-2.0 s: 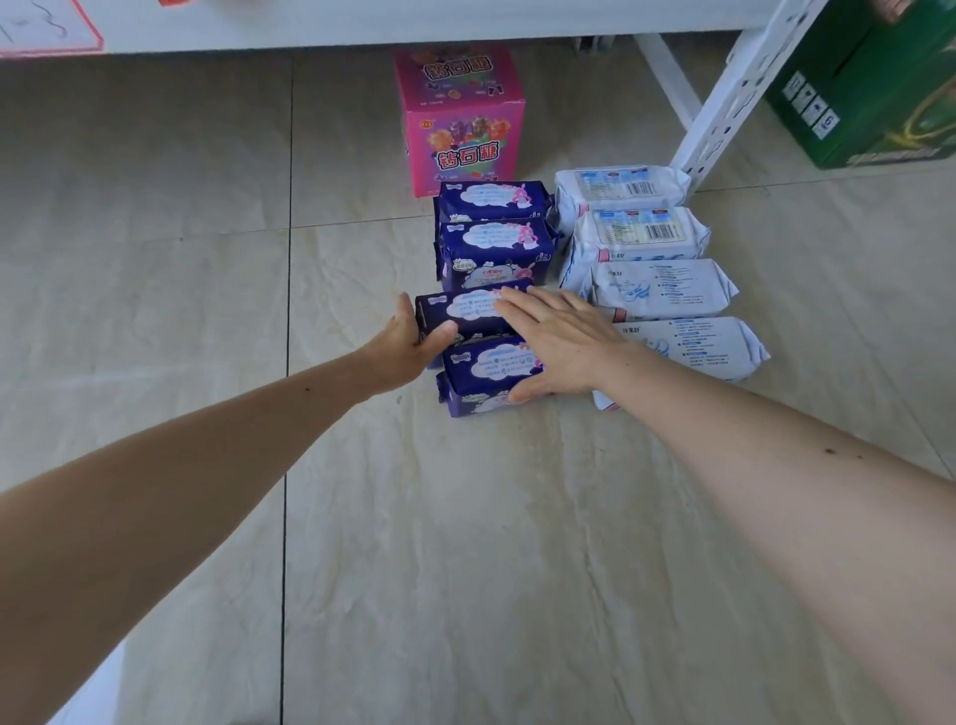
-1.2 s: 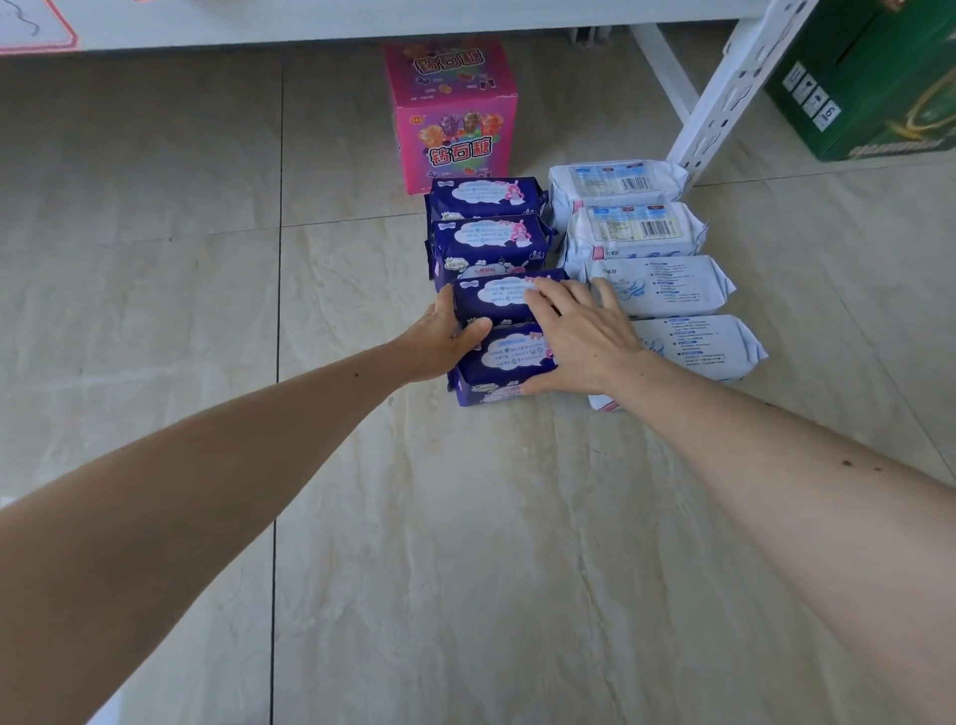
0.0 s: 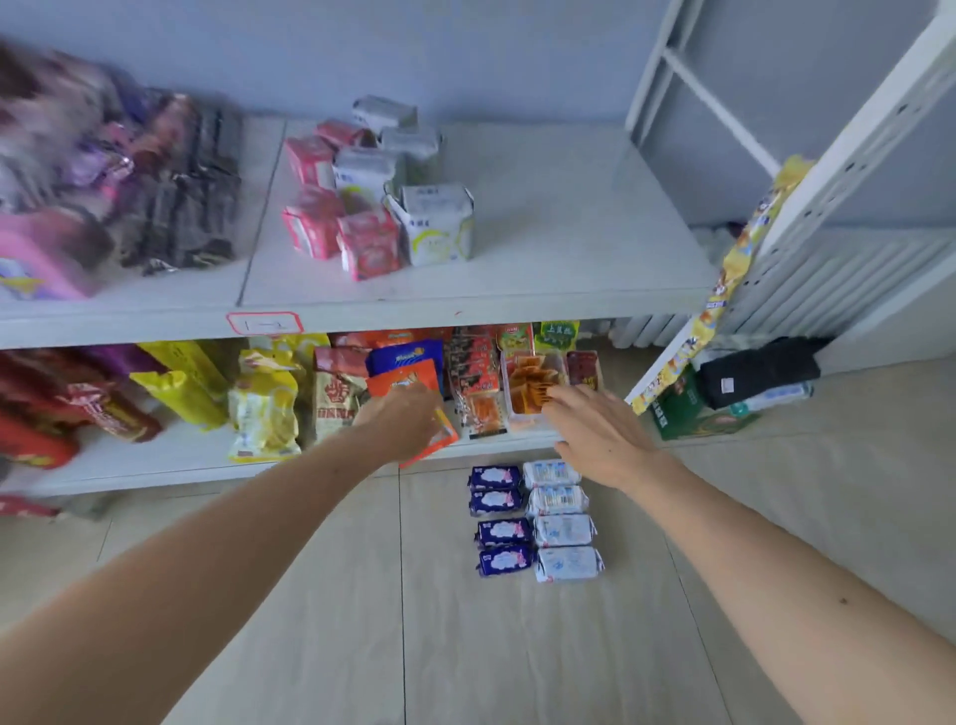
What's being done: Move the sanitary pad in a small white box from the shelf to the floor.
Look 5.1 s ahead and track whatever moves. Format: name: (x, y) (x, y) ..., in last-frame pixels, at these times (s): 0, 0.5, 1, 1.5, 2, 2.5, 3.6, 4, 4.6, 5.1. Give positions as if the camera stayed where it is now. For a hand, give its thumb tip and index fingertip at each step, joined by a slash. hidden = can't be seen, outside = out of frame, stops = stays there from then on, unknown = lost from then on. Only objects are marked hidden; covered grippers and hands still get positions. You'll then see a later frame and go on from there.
small white ABC box: (436, 224) (436, 224) (436, 224) (437, 224) (476, 213) (529, 230) (451, 495) (438, 532) (429, 526) (430, 525)
small white ABC box: (367, 175) (367, 175) (367, 175) (367, 175) (385, 168) (453, 160) (422, 439) (420, 494) stops
left hand: (440, 418)/(441, 404) (380, 265)/(387, 251) (352, 179)/(347, 161) (351, 191)/(366, 135) (365, 174)/(373, 128) (436, 171)/(434, 114) (410, 460)/(410, 401) (410, 511)/(412, 472) (412, 512)/(413, 486) (413, 504)/(408, 479)
right hand: (563, 431)/(543, 403) (509, 288)/(502, 261) (458, 233)/(442, 189) (459, 240)/(441, 186) (495, 229)/(487, 185) (557, 255)/(539, 196) (474, 519)/(468, 454) (454, 547)/(451, 502) (439, 539)/(441, 515) (439, 545)/(438, 501)

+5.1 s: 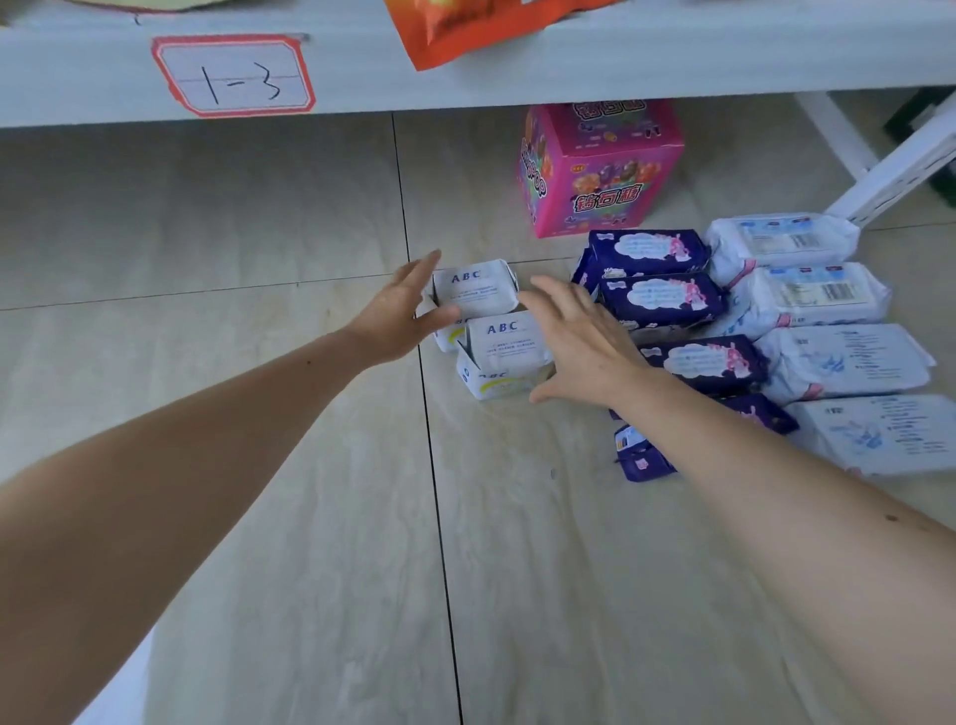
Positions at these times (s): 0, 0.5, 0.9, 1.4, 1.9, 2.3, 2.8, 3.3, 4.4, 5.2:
small white ABC box: (503, 354) (508, 348) (527, 334) (545, 319) stops
small white ABC box: (474, 294) (500, 279) (532, 266) stops
left hand: (455, 306)/(437, 253) (470, 296)/(461, 322) (480, 284)/(469, 309) (474, 253)/(473, 229) unknown
right hand: (531, 404)/(521, 293) (538, 365)/(517, 297) (561, 356)/(544, 279) (826, 236)/(739, 182) unknown

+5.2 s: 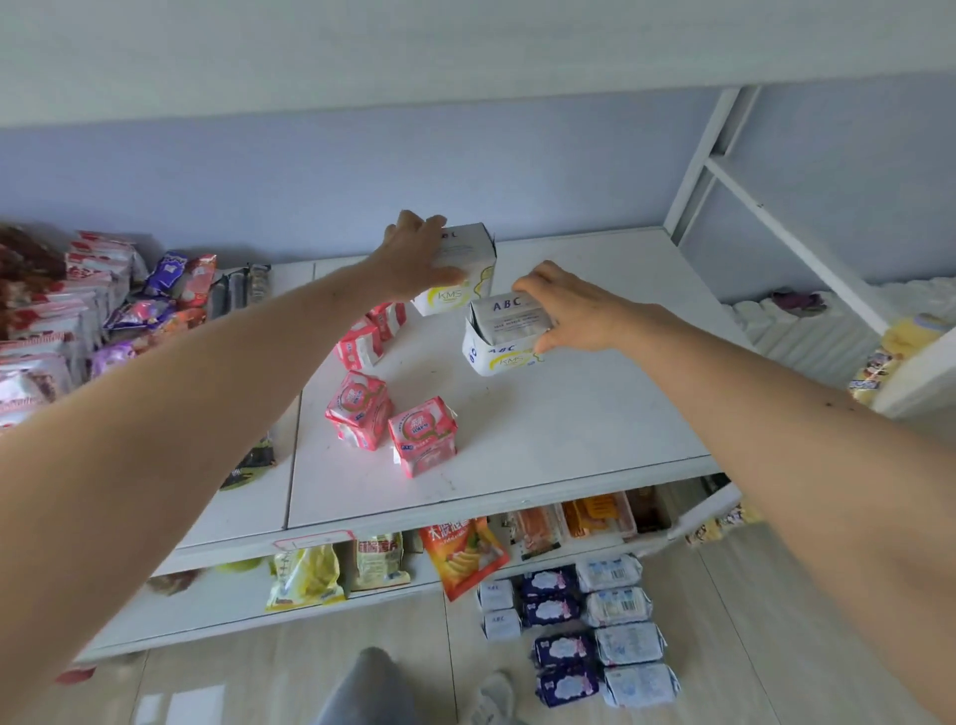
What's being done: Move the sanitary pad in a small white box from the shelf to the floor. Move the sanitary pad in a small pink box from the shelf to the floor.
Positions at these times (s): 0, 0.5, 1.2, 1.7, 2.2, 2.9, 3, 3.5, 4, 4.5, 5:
small white ABC box: (506, 332) (516, 439) outside outside (500, 710) (502, 703) (501, 705) (510, 703) (516, 697) stops
small white ABC box: (456, 269) (476, 370) (515, 663) (496, 690) (490, 676) (495, 664) (494, 663) (506, 665) stops
left hand: (462, 274)/(442, 222) (483, 404)/(467, 326) outside/(503, 625) outside/(488, 664) (491, 704)/(486, 659) (493, 687)/(485, 645) (488, 689)/(472, 645) (504, 703)/(493, 657) (484, 713)/(476, 677) (480, 721)/(483, 698) (432, 699)/(447, 652)
right hand: (539, 350)/(520, 294) (547, 488)/(536, 387) outside/(559, 651) outside/(520, 676) (510, 724)/(505, 668) outside/(508, 667) outside/(502, 669) (515, 721)/(507, 670) outside/(525, 684) (552, 715)/(550, 709) (516, 685)/(510, 665)

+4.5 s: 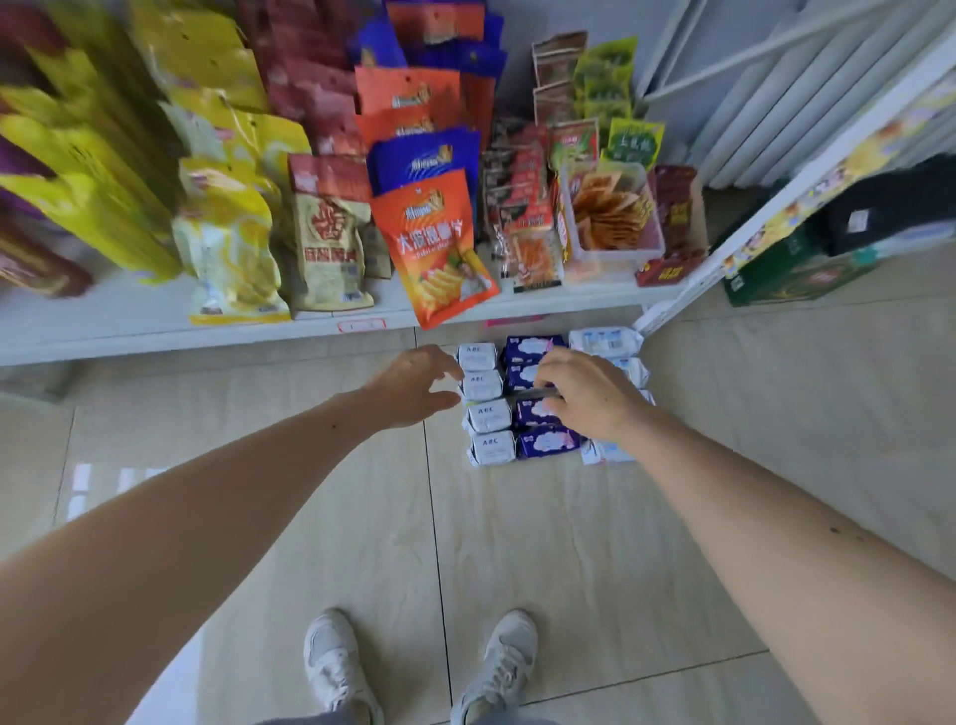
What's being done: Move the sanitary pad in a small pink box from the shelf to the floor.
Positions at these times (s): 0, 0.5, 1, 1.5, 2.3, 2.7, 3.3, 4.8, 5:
small pink pad box: outside outside outside outside outside outside outside (429, 461) (427, 470)
small pink pad box: outside outside outside outside outside outside outside (417, 416) (419, 434)
left hand: (455, 396)/(460, 378) (350, 13)/outside outside outside outside outside outside (414, 400)/(410, 419) (416, 417)/(420, 431)
right hand: (548, 395)/(546, 392) (552, 50)/(538, 47) outside outside outside outside outside (441, 478)/(439, 438) (435, 484)/(436, 453)

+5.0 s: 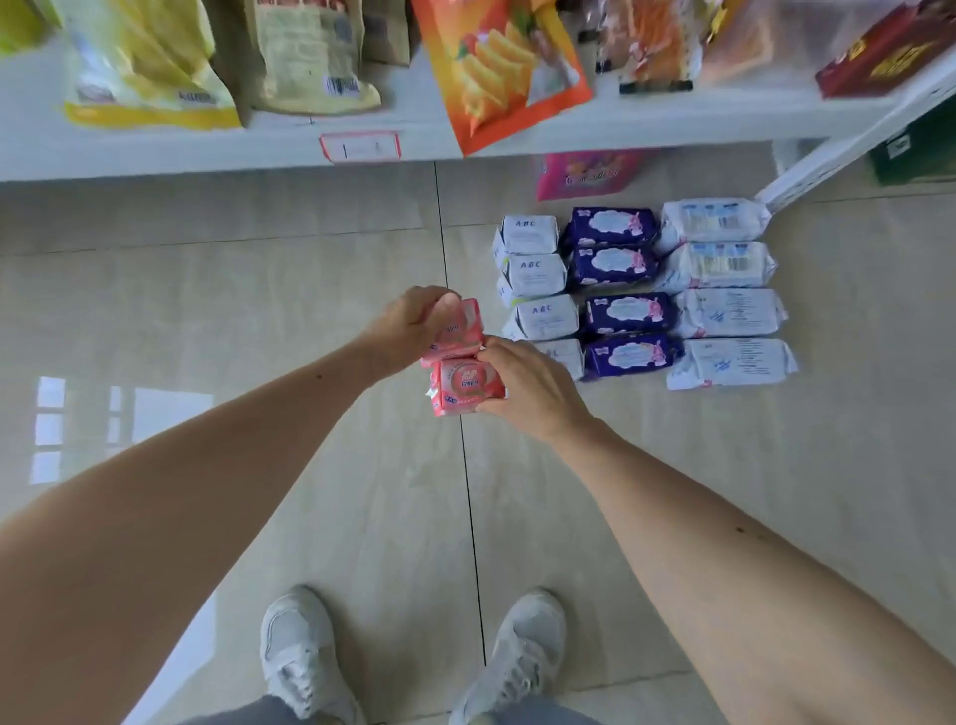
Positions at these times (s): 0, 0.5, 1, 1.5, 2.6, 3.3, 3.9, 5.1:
left hand: (454, 295)/(457, 322) (460, 320)/(450, 344) (462, 324)/(462, 339) (414, 338)/(413, 320) unknown
right hand: (479, 405)/(481, 360) (466, 394)/(484, 364) (466, 402)/(485, 337) (500, 385)/(514, 341) unknown

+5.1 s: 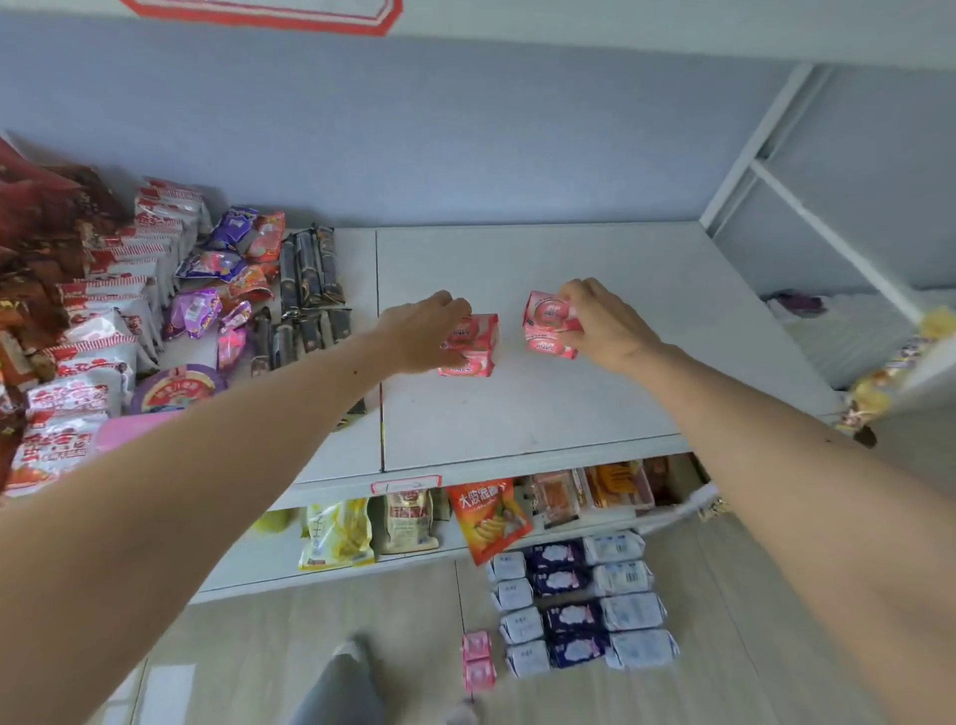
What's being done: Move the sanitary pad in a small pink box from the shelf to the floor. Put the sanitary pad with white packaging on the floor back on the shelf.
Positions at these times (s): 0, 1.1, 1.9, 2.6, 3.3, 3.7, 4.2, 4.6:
small pink pad box: (468, 344) (463, 630) (455, 603) (463, 593) stops
small pink pad box: (551, 324) (547, 608) (484, 613) (475, 616) stops
left hand: (465, 359)/(465, 315) (471, 651)/(454, 592) (456, 616)/(448, 593) (449, 610)/(460, 587) (454, 587)/(466, 571) (495, 599)/(504, 583) (602, 638)/(609, 623) (625, 625)/(624, 608)
right hand: (564, 337)/(566, 301) (552, 634)/(555, 584) (489, 624)/(487, 600) (482, 623)/(474, 603) (496, 614)/(491, 601) (545, 617)/(541, 606) (634, 655)/(632, 634) (659, 682)/(648, 640)

